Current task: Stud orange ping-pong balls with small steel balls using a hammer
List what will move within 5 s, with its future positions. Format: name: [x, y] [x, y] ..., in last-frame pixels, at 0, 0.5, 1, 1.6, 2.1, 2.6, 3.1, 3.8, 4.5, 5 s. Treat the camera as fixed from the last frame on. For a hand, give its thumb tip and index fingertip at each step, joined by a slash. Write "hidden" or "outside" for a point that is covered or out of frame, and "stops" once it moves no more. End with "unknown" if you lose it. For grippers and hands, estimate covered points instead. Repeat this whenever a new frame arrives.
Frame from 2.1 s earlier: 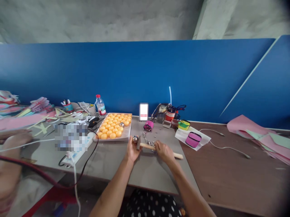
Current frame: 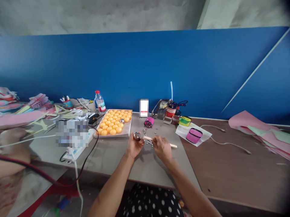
wooden-handled hammer: [156, 142] [156, 142] [160, 138] [176, 140] [180, 144] stops
steel-studded orange ping-pong ball: [137, 136] [136, 136] [138, 136] [140, 138] [143, 137] [143, 137] [143, 136] [143, 137] [146, 139] [148, 140]
left hand: [133, 132]/[140, 134] [133, 131]/[139, 133] [135, 132]/[139, 135] [140, 135]/[139, 134] [143, 137]/[144, 132] [145, 138]/[145, 134] [145, 138]/[145, 133] [146, 139]/[145, 135] [149, 142]/[146, 135] [150, 143]/[147, 135]
right hand: [154, 141]/[154, 142] [155, 141]/[153, 142] [160, 139]/[158, 138] [173, 139]/[171, 136] [175, 140]/[175, 138] [172, 139]/[173, 136] [151, 142]/[149, 142] [152, 137]/[149, 139] [156, 139]/[153, 139] [156, 138]/[153, 136]

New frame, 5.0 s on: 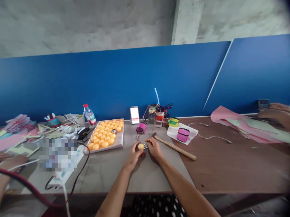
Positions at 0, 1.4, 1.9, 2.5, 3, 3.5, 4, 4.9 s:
left hand: [143, 149]/[141, 142] [138, 145]/[138, 142] [140, 146]/[139, 143] [140, 145]/[140, 143] [140, 146]/[140, 143] [138, 143]/[139, 143] stops
right hand: [149, 144]/[146, 142] [146, 142]/[147, 142] [143, 145]/[144, 145] [143, 145]/[144, 146] [143, 146]/[144, 146] [147, 141]/[146, 141] [147, 148]/[146, 148] [147, 142]/[146, 141]

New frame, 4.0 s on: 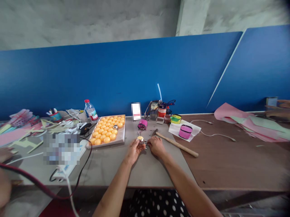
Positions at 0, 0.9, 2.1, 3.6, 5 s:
right hand: [149, 144]/[148, 144] [148, 138]/[148, 138] [146, 141]/[146, 142] [151, 141]/[151, 143] [153, 141]/[150, 141]

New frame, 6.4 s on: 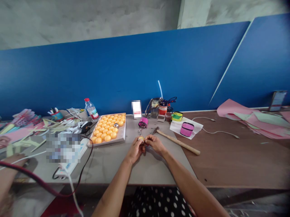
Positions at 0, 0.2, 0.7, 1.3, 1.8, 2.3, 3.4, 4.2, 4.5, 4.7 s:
right hand: [144, 141]/[146, 141] [145, 142]/[145, 142] [146, 142]/[146, 142] [147, 139]/[148, 140] [150, 143]/[148, 142] [148, 142]/[147, 142] [149, 139]/[147, 140] [145, 141]/[146, 141] stops

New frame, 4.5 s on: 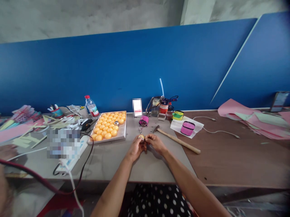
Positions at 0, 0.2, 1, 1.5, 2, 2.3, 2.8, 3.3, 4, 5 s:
right hand: [145, 139]/[146, 141] [145, 139]/[146, 141] [145, 139]/[147, 138] [151, 140]/[149, 138] [150, 141]/[148, 140] [149, 142]/[148, 142] [152, 135]/[152, 136] [149, 137]/[150, 136] [146, 139]/[147, 139] [146, 138]/[148, 137]

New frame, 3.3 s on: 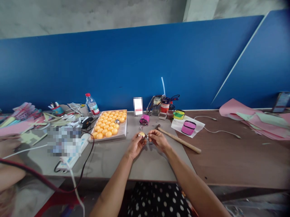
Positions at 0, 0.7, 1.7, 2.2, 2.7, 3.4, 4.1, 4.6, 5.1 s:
wooden-handled hammer: [178, 139] [178, 139] [178, 139] [177, 140] [167, 133] [155, 139] [156, 138] stops
steel-studded orange ping-pong ball: [142, 136] [143, 136] [143, 137] [139, 134] [137, 136] [133, 137] stops
left hand: [142, 136]/[143, 134] [146, 139]/[143, 135] [146, 139]/[144, 135] [137, 132]/[139, 135] [133, 132]/[138, 134] [129, 132]/[134, 134] [131, 132]/[136, 134] stops
right hand: [150, 135]/[150, 134] [147, 137]/[147, 138] [147, 137]/[149, 136] [165, 134]/[166, 132] [159, 130]/[158, 129] [149, 136]/[147, 136] [150, 135]/[148, 136] stops

